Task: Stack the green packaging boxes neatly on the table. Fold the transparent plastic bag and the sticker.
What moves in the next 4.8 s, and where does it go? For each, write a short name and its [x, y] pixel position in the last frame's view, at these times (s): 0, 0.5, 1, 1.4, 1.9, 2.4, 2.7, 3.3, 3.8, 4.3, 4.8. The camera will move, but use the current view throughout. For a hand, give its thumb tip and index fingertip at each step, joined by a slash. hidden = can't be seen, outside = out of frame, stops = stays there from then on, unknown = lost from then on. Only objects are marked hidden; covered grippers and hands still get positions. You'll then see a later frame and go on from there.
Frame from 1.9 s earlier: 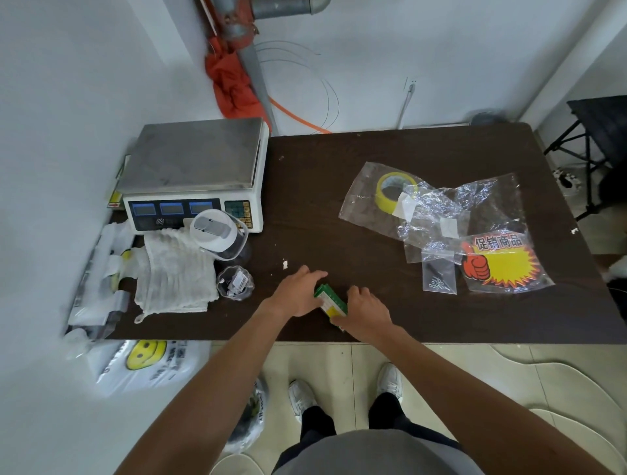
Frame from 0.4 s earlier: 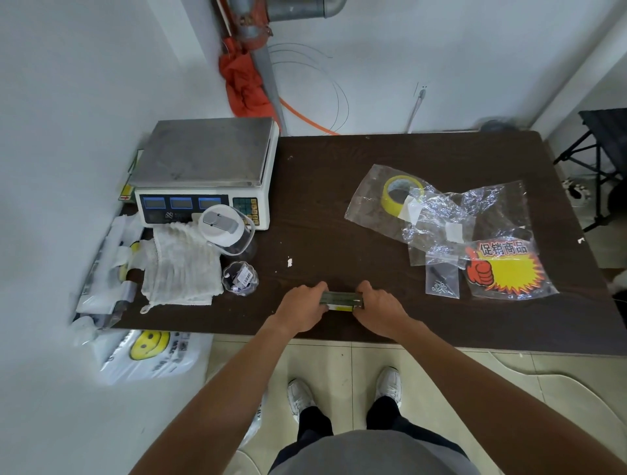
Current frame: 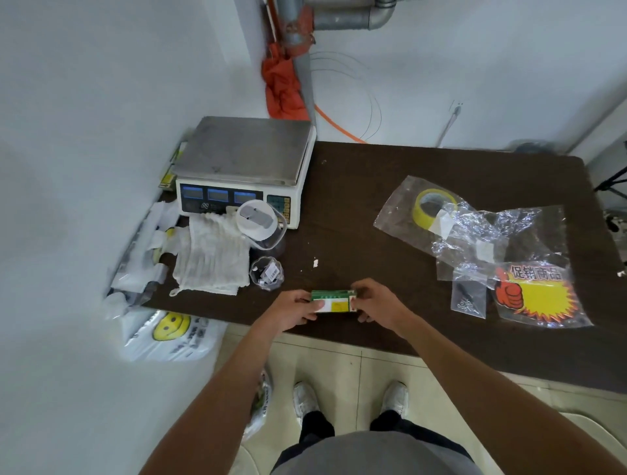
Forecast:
green and yellow label box: [333, 301] [296, 311] [277, 316] [264, 308] [262, 307] stops
yellow tape roll: [435, 209] [435, 209] [435, 209] [435, 209] [435, 209] [435, 209] [435, 209] [435, 209] [433, 208] [426, 212] [400, 184]
narrow transparent plastic bag: [436, 223] [436, 223] [436, 223] [436, 223] [436, 223] [436, 223] [436, 223] [436, 223] [435, 225] [433, 246] [433, 246]
left hand: [324, 303]/[318, 300] [281, 311]/[283, 314] [262, 313]/[265, 319] [249, 303]/[247, 311] [248, 302]/[234, 305] [303, 279]/[296, 288] [353, 267]/[351, 272] [428, 252]/[424, 256] [421, 241]/[424, 243] [414, 285]/[418, 289] [380, 249]/[384, 253]
right hand: [353, 303]/[351, 288] [305, 323]/[306, 296] [284, 324]/[290, 307] [269, 316]/[277, 300] [268, 316]/[274, 292] [306, 296]/[318, 280] [368, 276]/[377, 268] [452, 245]/[447, 235] [454, 192]/[452, 183] [446, 200]/[443, 202] [417, 168]/[414, 162]

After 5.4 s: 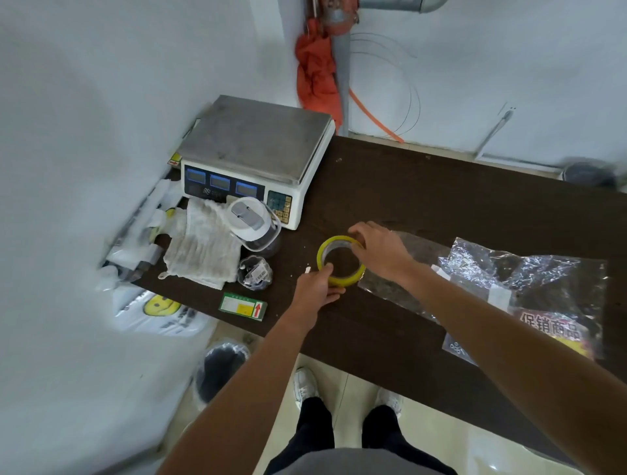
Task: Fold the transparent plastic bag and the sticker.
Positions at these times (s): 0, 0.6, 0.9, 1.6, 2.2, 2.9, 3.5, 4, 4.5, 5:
yellow tape roll: [341, 261] [304, 256] [299, 244] stops
small clear bag of metal parts: [458, 348] [458, 348] [458, 348] [458, 348] [453, 348] [446, 347] [401, 314] [315, 288] [309, 282] [308, 283]
left hand: [332, 265]/[335, 274] [301, 270]/[307, 291] [308, 272]/[315, 279] [387, 324]/[390, 340] [440, 332]/[441, 329] [425, 339]/[420, 326] [391, 321]/[393, 320] [311, 303]/[311, 301] [297, 293]/[296, 287] [295, 288]/[294, 278]
right hand: [352, 242]/[351, 231] [319, 262]/[321, 241] [307, 285]/[309, 256] [398, 329]/[401, 315] [455, 349]/[460, 320] [447, 339]/[448, 306] [405, 289]/[396, 280] [329, 300]/[328, 304] [324, 282]/[322, 282] [319, 292]/[321, 299]

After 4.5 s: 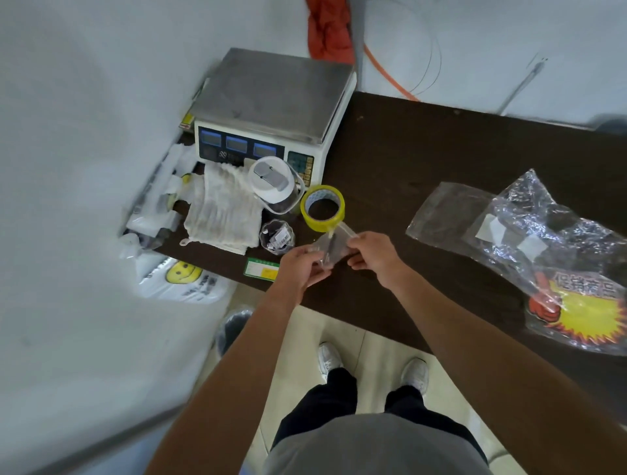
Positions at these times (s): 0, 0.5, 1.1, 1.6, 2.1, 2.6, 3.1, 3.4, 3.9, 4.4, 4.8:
red and yellow promotional sticker pack: [580, 309] [580, 309] [580, 309] [580, 309] [573, 307] [556, 308] [516, 309] [468, 310] [391, 298] [347, 289] [334, 283]
left hand: [323, 256]/[321, 251] [321, 252]/[318, 241] [376, 262]/[381, 261] [467, 292]/[473, 292] [549, 311]/[548, 312] [522, 300]/[531, 306] [499, 327]/[495, 329] [461, 338]/[452, 346] [377, 328]/[373, 344] [317, 314]/[322, 318] [300, 301]/[304, 303]
right hand: [350, 245]/[347, 245] [345, 255]/[347, 262] [390, 265]/[386, 275] [489, 287]/[489, 278] [563, 300]/[586, 286] [543, 311]/[573, 291] [498, 304]/[518, 288] [464, 318]/[471, 288] [396, 315]/[395, 279] [366, 306]/[365, 279] [347, 302]/[351, 274]

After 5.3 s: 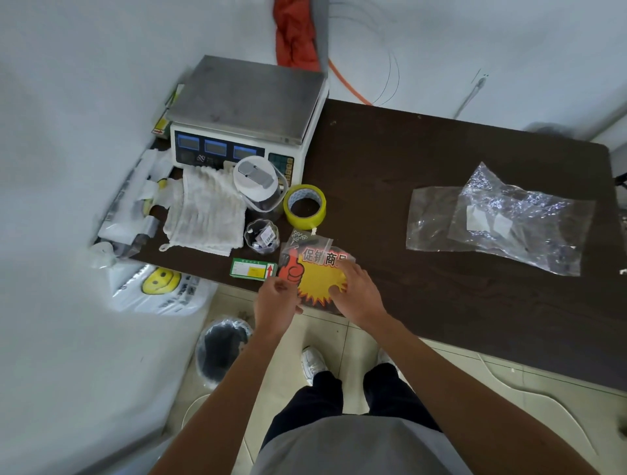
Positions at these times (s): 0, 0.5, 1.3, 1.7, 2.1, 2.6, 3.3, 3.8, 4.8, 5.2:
narrow transparent plastic bag: [473, 221] [473, 221] [470, 222] [459, 224] [426, 250] [482, 234] [449, 255] [429, 266] stops
wide transparent plastic bag: [520, 221] [520, 221] [516, 222] [508, 226] [472, 247] [460, 239] [461, 250] [443, 258] [447, 248] [447, 248]
left hand: [291, 284]/[291, 285] [351, 252]/[354, 254] [440, 231]/[440, 235] [427, 243]/[429, 245] [422, 261]/[417, 260] [437, 255]/[439, 228] [440, 282]/[445, 256] [421, 299]/[422, 272] [386, 300]/[386, 287] [321, 309]/[321, 305]
right hand: [334, 290]/[337, 263] [377, 264]/[382, 241] [495, 261]/[505, 223] [484, 243]/[486, 220] [458, 268]/[451, 248] [492, 246]/[492, 219] [474, 290]/[483, 254] [453, 309]/[463, 266] [403, 306]/[411, 284] [351, 307]/[347, 287]

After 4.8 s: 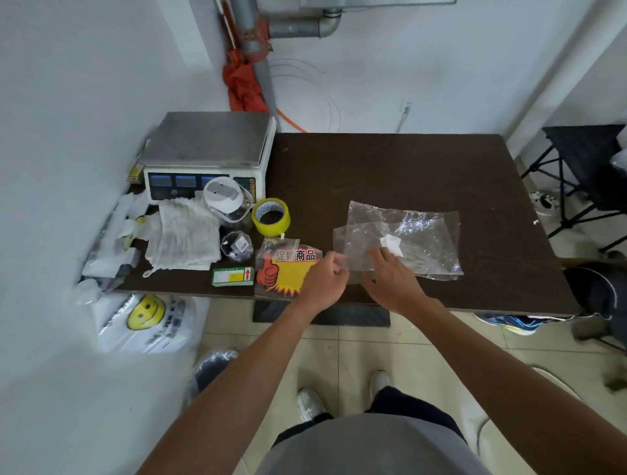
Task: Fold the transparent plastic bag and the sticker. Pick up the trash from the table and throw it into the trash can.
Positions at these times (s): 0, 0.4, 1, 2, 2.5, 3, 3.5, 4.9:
trash can with plastic liner: [212, 375] [212, 375] [212, 375] [217, 388] [222, 390] [218, 387] [235, 369] [322, 352]
left hand: [346, 268]/[346, 260] [293, 285]/[294, 283] [195, 425]/[208, 421] [214, 419]/[212, 427] [221, 417]/[218, 421] [214, 424]/[211, 426] [215, 410]/[223, 422] [300, 384]/[288, 398]
right hand: [361, 271]/[365, 254] [319, 281]/[314, 267] [246, 374]/[257, 366] [241, 390]/[243, 380] [241, 386]/[244, 380] [250, 387]/[248, 390] [280, 370]/[282, 363] [401, 258]/[397, 251]

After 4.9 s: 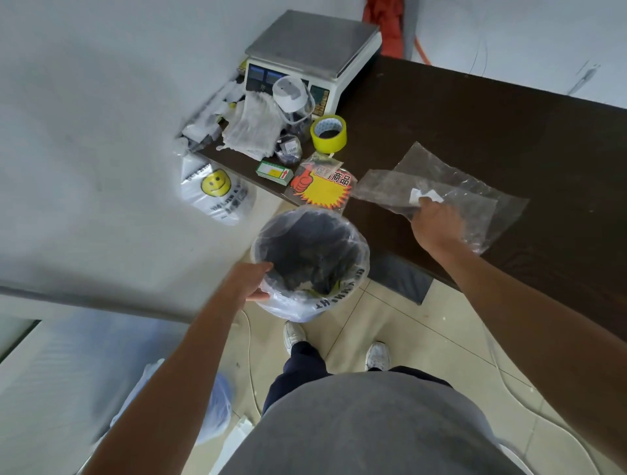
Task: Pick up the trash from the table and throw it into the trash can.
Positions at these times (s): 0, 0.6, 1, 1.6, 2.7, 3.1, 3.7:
narrow transparent plastic bag: [421, 198] [303, 205] [301, 280] [318, 294] hidden hidden hidden
wide transparent plastic bag: [460, 195] [460, 195] [460, 195] [460, 195] [440, 200] [458, 214] [330, 255]
trash can with plastic liner: [311, 260] [313, 259] [318, 255] [326, 267] [328, 257] [328, 258] [331, 261]
left hand: [274, 266]/[265, 273] [274, 253]/[266, 264] [272, 252]/[272, 260] [277, 256]/[277, 268] [281, 240]/[277, 253] [281, 243]/[276, 252] [279, 248]/[276, 254]
right hand: [422, 209]/[425, 203] [341, 213]/[325, 209] [312, 271]/[300, 275] [309, 288]/[304, 290] [410, 238]/[419, 217] [424, 228]/[430, 220] [326, 271]/[315, 275]

